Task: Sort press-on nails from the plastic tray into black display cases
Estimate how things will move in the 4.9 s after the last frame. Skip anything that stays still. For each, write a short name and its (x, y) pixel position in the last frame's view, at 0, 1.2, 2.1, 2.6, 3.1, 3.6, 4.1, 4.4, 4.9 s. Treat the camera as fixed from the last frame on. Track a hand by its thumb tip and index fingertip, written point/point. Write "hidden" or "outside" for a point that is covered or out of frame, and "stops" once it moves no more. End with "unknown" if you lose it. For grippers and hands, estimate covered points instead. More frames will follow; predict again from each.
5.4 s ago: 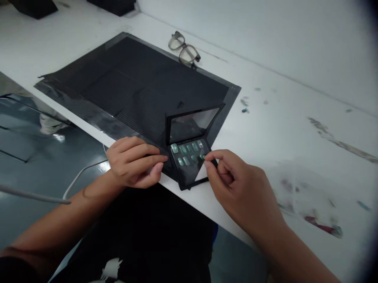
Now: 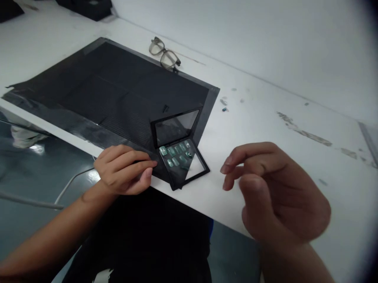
left hand: (149, 166)/(155, 163) (151, 167)/(155, 164) (150, 167)/(156, 164) (149, 167)/(156, 164) (150, 167)/(155, 164) (149, 168)/(156, 164) (153, 158)/(148, 149) (155, 145)/(153, 133) (167, 146)/(167, 139)
right hand: (233, 169)/(238, 183) (191, 163)/(187, 160) (197, 156)/(196, 162) (198, 154)/(203, 158) (196, 153)/(199, 158) (191, 160)/(195, 161) (197, 157)/(200, 159) (197, 155)/(199, 158) (213, 151)/(240, 117)

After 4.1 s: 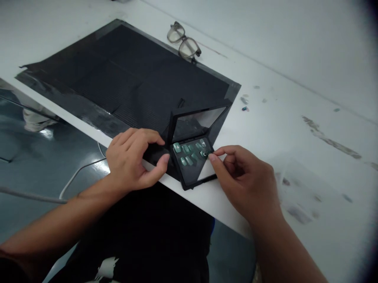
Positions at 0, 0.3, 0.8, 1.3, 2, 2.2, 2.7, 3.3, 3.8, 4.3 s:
black display case with green nails: (193, 151) (193, 149) (200, 153) (200, 155) (203, 150) (202, 149) (201, 148) (200, 145) (196, 145) (190, 150)
left hand: (166, 154)/(162, 144) (170, 141)/(168, 127) (184, 143)/(184, 135) (178, 155)/(192, 145) (182, 152)/(180, 147) (183, 151)/(184, 143) (183, 152)/(182, 143) (185, 154)/(181, 141) (191, 187)/(195, 138) (187, 181)/(190, 161)
right hand: (213, 157)/(215, 159) (213, 155)/(214, 159) (239, 154)/(281, 116) (219, 170)/(220, 159) (226, 146)/(236, 128) (225, 147)/(232, 133) (224, 150)/(229, 137) (224, 149)/(226, 138) (210, 168)/(207, 162) (202, 171)/(205, 164)

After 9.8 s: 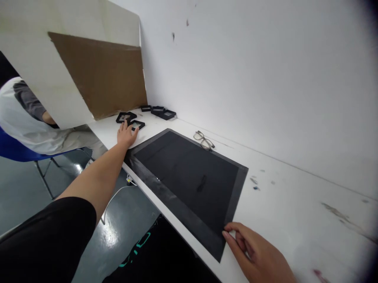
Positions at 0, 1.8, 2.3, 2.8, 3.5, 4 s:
empty black display case: (168, 113) (168, 113) (172, 117) (193, 126) (245, 254) outside
left hand: (138, 131)/(134, 126) (169, 120)/(166, 115) (174, 121)/(172, 117) (199, 123)/(196, 119) (224, 266)/(251, 281) unknown

